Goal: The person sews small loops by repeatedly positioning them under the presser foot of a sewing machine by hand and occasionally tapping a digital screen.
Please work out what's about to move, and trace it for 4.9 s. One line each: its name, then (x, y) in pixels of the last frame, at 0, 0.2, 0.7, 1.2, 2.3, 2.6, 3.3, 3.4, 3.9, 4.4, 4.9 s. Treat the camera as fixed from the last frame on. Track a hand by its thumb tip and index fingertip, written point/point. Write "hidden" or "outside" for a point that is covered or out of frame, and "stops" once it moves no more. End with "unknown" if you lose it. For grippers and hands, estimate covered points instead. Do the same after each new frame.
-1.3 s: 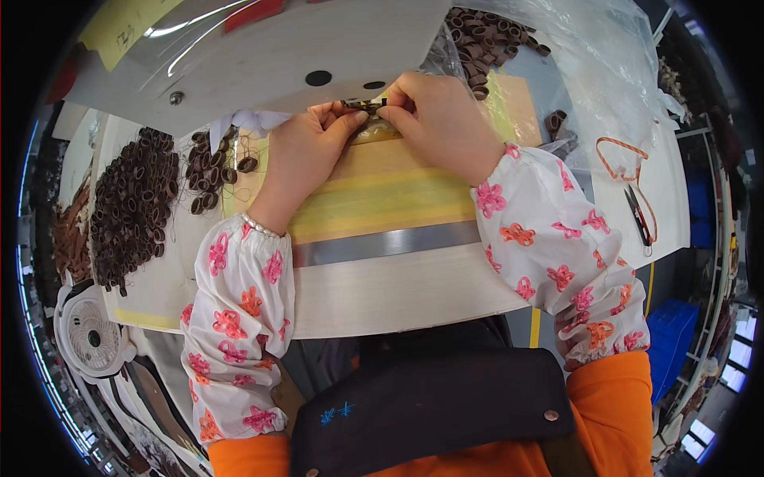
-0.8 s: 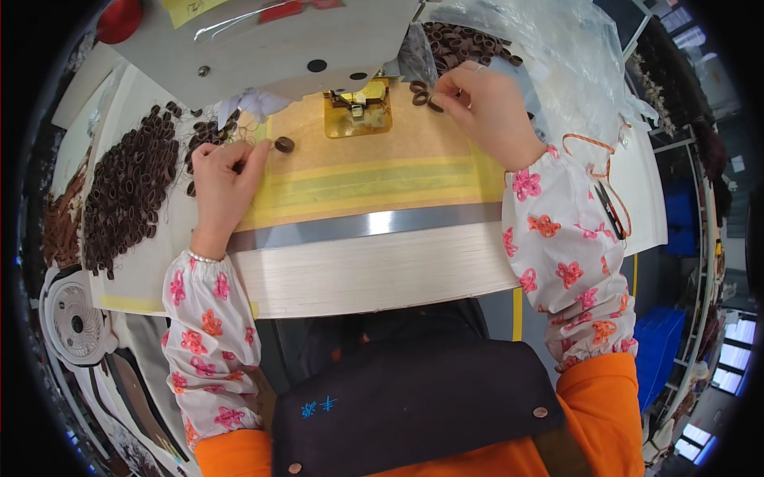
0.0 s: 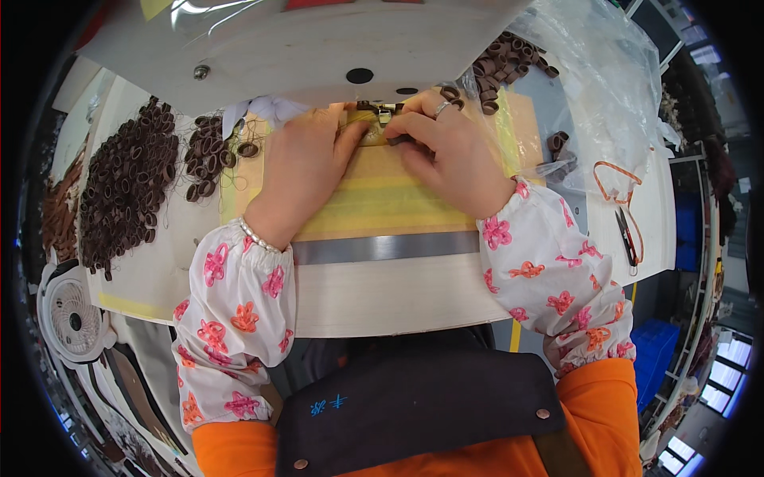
small brown loop: (400, 140) (395, 143) (397, 138) (357, 148) (388, 115) (385, 116) (388, 117) (383, 117) (389, 113) (395, 125) (402, 138)
left hand: (361, 127)/(347, 119) (363, 127)/(357, 119) (385, 147)/(370, 140) (385, 154)/(376, 155) (376, 114)/(366, 111) (373, 114)/(361, 111) (374, 120)/(357, 117) (373, 119)/(356, 117) (380, 113)/(365, 112) (388, 160)/(392, 151) (376, 140)/(376, 129)
right hand: (408, 142)/(396, 126) (406, 150)/(392, 135) (395, 147)/(391, 119) (392, 166)/(381, 146) (403, 111)/(406, 105) (400, 112)/(406, 104) (403, 114)/(415, 109) (399, 115)/(412, 110) (401, 111)/(417, 106) (391, 130)/(402, 123) (399, 152)/(399, 141)

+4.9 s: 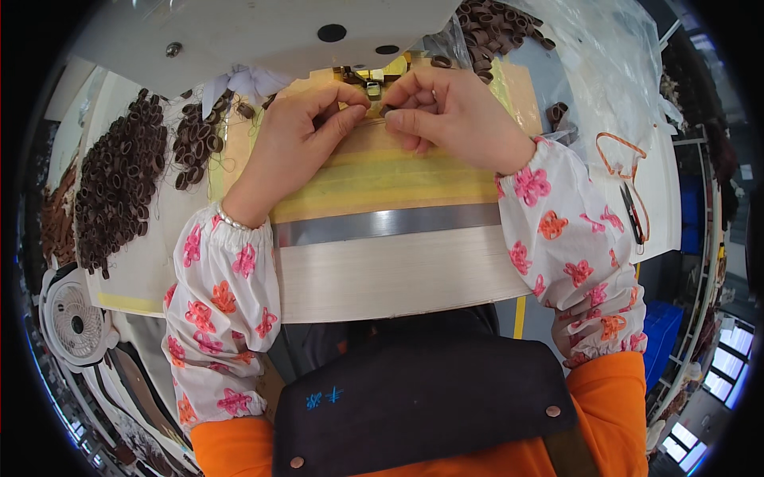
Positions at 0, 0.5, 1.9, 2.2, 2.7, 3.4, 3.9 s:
small brown loop: (388, 112) (373, 95) (365, 97) (376, 86) (265, 132) hidden hidden
small brown loop: (443, 76) (443, 76) (443, 76) (443, 76) (443, 76) (429, 86) (407, 118)
left hand: (361, 115)/(361, 105) (363, 100)/(350, 100) (355, 95)/(341, 104) (363, 88)/(347, 92) (228, 133)/(225, 129) (261, 108)/(256, 98) (302, 106)/(294, 88)
right hand: (385, 126)/(385, 114) (383, 92)/(389, 83) (385, 91)/(397, 84) (385, 88)/(401, 83) (488, 71)/(491, 66) (442, 89)/(443, 82) (394, 121)/(398, 106)

